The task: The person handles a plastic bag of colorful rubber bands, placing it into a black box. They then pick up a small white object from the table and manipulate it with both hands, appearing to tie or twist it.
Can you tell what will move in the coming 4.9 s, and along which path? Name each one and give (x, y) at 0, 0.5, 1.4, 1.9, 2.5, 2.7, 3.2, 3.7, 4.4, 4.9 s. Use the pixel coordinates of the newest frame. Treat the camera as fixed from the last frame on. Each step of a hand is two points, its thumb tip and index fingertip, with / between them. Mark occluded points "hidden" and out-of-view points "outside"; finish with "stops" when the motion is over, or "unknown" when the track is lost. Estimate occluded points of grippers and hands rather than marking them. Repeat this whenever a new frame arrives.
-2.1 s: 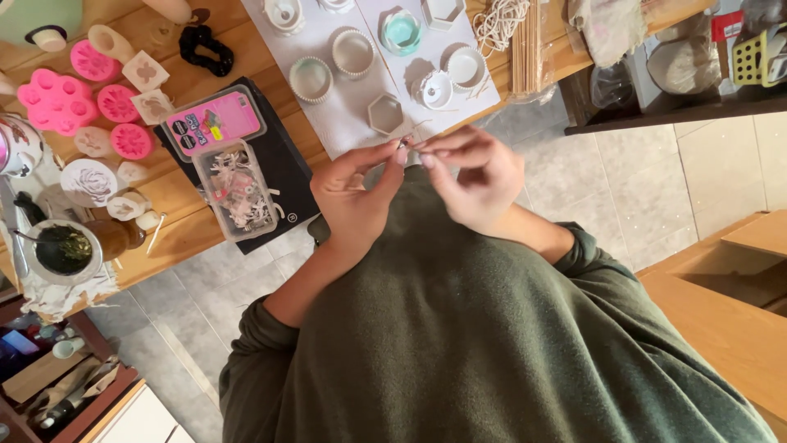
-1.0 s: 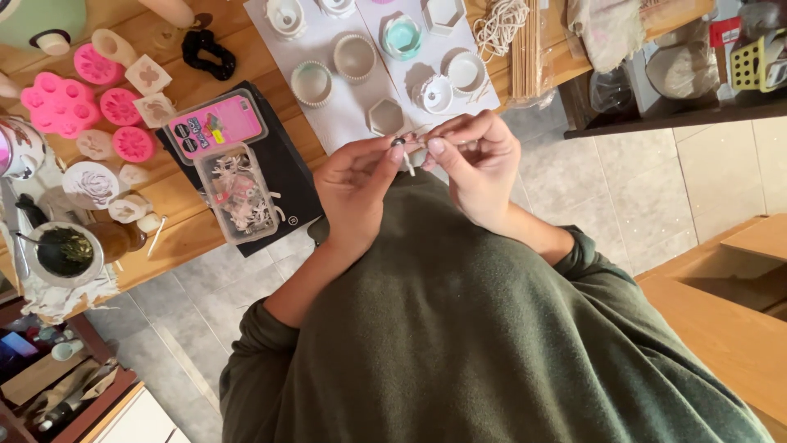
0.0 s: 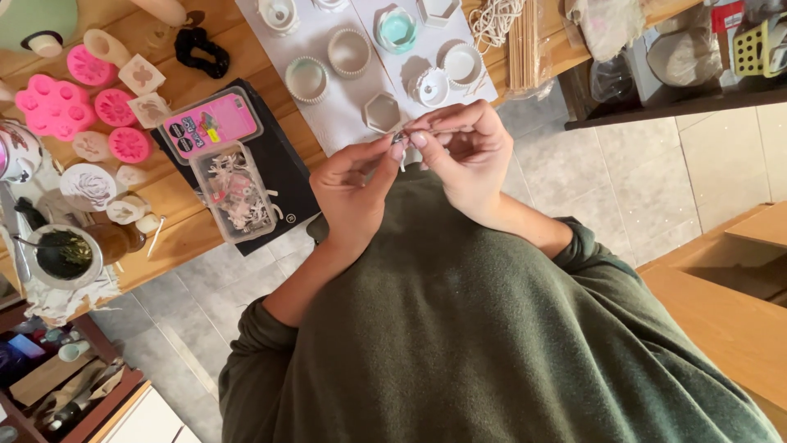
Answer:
white candle wick: (402, 158) (406, 155) (404, 152) (407, 156) (334, 130) (325, 164) (309, 224) (335, 232) (329, 222) (335, 222)
small metal wick tab: (397, 138) (397, 138) (401, 142) (404, 142) (367, 177) (353, 191) (311, 230) (343, 230) (335, 223) (342, 221)
thin metal needle: (410, 136) (414, 134) hidden hidden (389, 137) (353, 146) (331, 149) (288, 155) stops
left hand: (402, 153)/(391, 142) (398, 154)/(389, 142) (405, 153)/(397, 143) (408, 153)/(395, 141) (339, 143)/(329, 132) (332, 172)/(320, 167) (303, 234)/(320, 236) (334, 236)/(333, 237) (332, 220)/(327, 217) (335, 226)/(331, 229)
right hand: (418, 138)/(439, 129) (431, 133)/(447, 130) (407, 148)/(420, 155) (422, 146)/(440, 143) (397, 140)/(417, 133) (353, 151)/(355, 141) (339, 147)/(340, 134) (333, 229)/(326, 228) (316, 212)/(326, 207) (345, 210)/(332, 218)

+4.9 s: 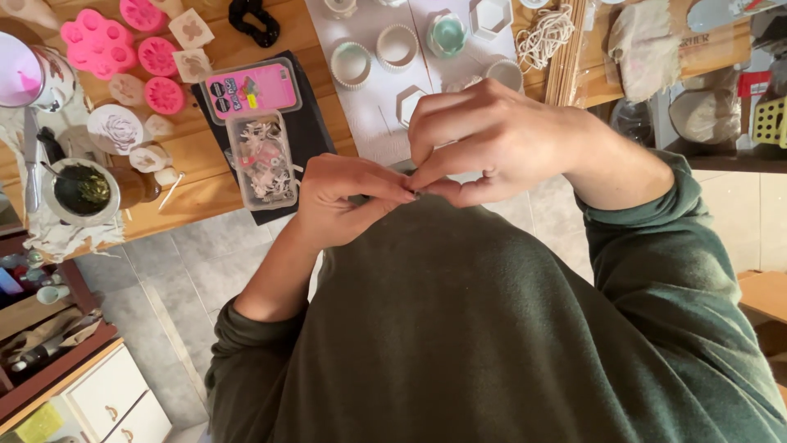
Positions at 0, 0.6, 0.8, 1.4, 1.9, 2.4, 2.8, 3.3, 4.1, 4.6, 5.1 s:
white candle wick: (414, 193) (418, 191) (420, 193) (427, 168) (427, 154) (419, 153) (427, 144) (427, 144) (428, 139) (432, 131) (431, 127)
left hand: (405, 199)/(405, 200) (411, 215)/(409, 211) (412, 214)/(408, 206) (411, 213)/(423, 203) (428, 219)/(427, 192) (432, 206)/(429, 179) (432, 194)/(430, 172) (433, 191)/(433, 170) (431, 190)/(430, 169) (434, 187)/(436, 167) (435, 187)/(439, 170)
right hand: (432, 183)/(423, 186) (431, 165)/(434, 173) (435, 152)/(432, 160) (442, 119)/(440, 128) (440, 109)/(436, 107) (429, 151)/(411, 158) (429, 140)/(422, 154) (427, 136)/(424, 153) (430, 138)/(430, 145) (424, 122)/(418, 143) (433, 120)/(424, 138)

